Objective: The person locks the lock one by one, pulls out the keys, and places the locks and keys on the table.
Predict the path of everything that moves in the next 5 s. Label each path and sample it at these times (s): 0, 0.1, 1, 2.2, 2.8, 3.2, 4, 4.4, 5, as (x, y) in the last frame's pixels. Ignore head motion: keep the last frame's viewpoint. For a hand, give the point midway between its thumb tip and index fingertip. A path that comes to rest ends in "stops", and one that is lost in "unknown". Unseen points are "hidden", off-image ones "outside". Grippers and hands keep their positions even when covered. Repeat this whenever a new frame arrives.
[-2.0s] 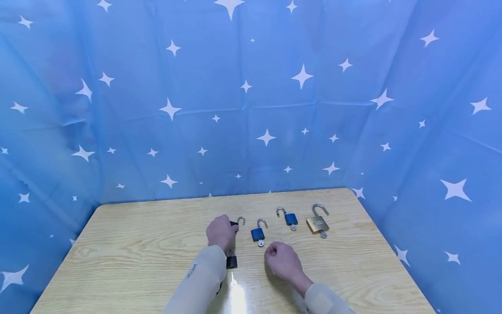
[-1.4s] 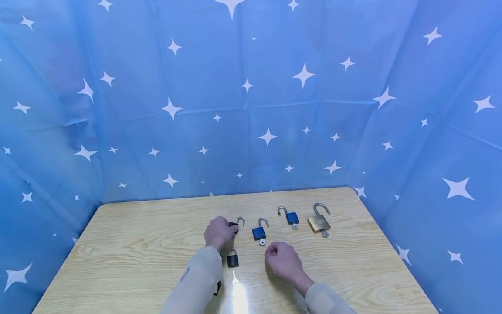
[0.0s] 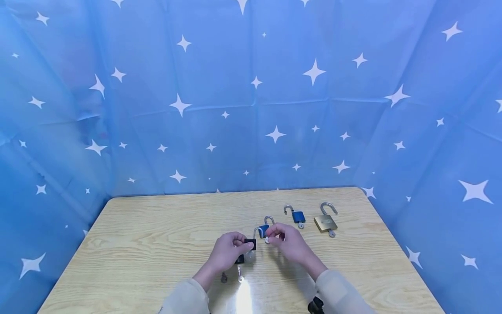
small black padlock: (250, 243) (252, 244) (256, 251) (259, 254) (258, 255) (260, 257) (257, 248) (255, 245) (256, 244)
small silver key: (250, 255) (252, 256) (257, 263) (259, 266) (259, 266) (260, 269) (258, 260) (258, 256) (259, 255)
left hand: (256, 245) (259, 247) (263, 253) (266, 256) (266, 257) (267, 258) (265, 252) (262, 247) (263, 246)
right hand: (274, 237) (274, 235) (266, 237) (263, 240) (263, 244) (264, 247) (273, 244) (268, 257) (266, 255)

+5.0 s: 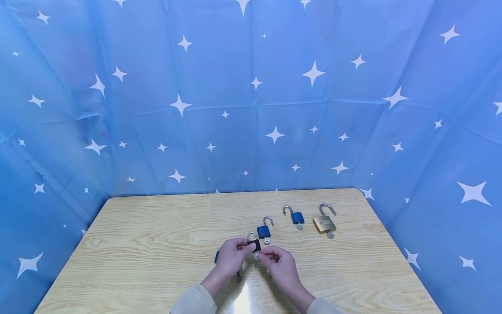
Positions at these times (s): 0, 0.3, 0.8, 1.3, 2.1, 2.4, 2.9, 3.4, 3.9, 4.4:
small black padlock: (255, 244) (255, 245) (255, 245) (252, 241) (251, 250) (253, 253) stops
small silver key: (257, 256) (257, 256) (257, 258) (255, 262) (265, 264) (267, 264) (265, 268) (263, 274) (261, 275) (256, 272)
left hand: (261, 246) (262, 247) (262, 247) (259, 243) (258, 256) (261, 257) (259, 257) (259, 257) (249, 245) (241, 245)
right hand: (264, 255) (264, 256) (264, 259) (262, 268) (273, 269) (276, 270) (273, 274) (274, 280) (271, 281) (271, 277)

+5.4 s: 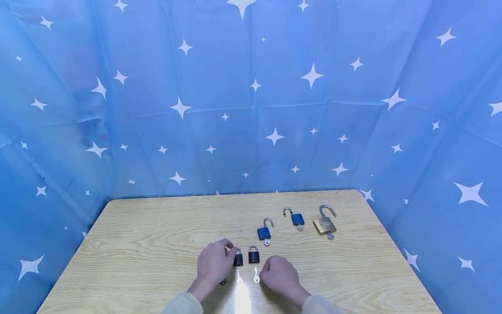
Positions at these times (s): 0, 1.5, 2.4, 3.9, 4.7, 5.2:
blue padlock: (264, 233) (265, 232) (265, 232) (268, 236) (270, 250) (269, 250)
round-headed silver key: (267, 242) (268, 243) (267, 243) (269, 248) (271, 263) (270, 265)
left hand: (242, 249) (270, 237) (272, 238) (272, 237) (275, 249) (274, 250)
right hand: (273, 279) (292, 255) (291, 255) (291, 241) (285, 232) (287, 234)

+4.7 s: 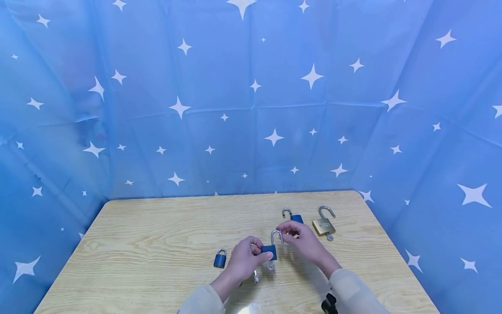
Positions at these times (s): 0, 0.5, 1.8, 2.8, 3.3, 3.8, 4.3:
right hand: (285, 233) (286, 235) (276, 236) (275, 236) (277, 239) stops

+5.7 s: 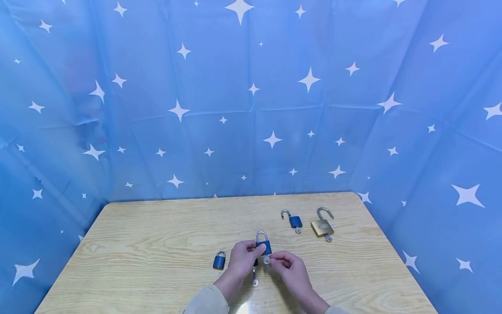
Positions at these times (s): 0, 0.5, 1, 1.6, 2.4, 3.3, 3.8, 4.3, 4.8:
blue padlock: (264, 247) (265, 247) (265, 249) (264, 248) (265, 249) (269, 257) stops
round-headed silver key: (267, 260) (266, 260) (267, 263) (268, 267) (270, 274) (280, 278) stops
left hand: (271, 246) (271, 247) (272, 248) (271, 247) (272, 252) (274, 259) (274, 260) (273, 260) (271, 249)
right hand: (275, 259) (274, 260) (274, 264) (276, 270) (278, 277) (291, 282) stops

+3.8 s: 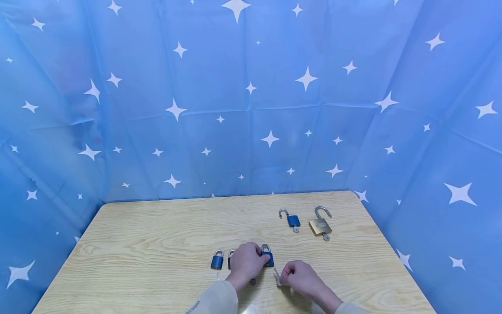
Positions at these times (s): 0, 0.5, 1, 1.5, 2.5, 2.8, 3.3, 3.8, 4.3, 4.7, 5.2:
left hand: (272, 259) (271, 259) (269, 249) (257, 249) (254, 252) (254, 251) (255, 252) (257, 254) stops
right hand: (290, 282) (289, 282) (287, 282) (283, 282) (286, 280) (287, 281) (293, 269) (300, 237) (304, 225) (300, 223) (298, 227)

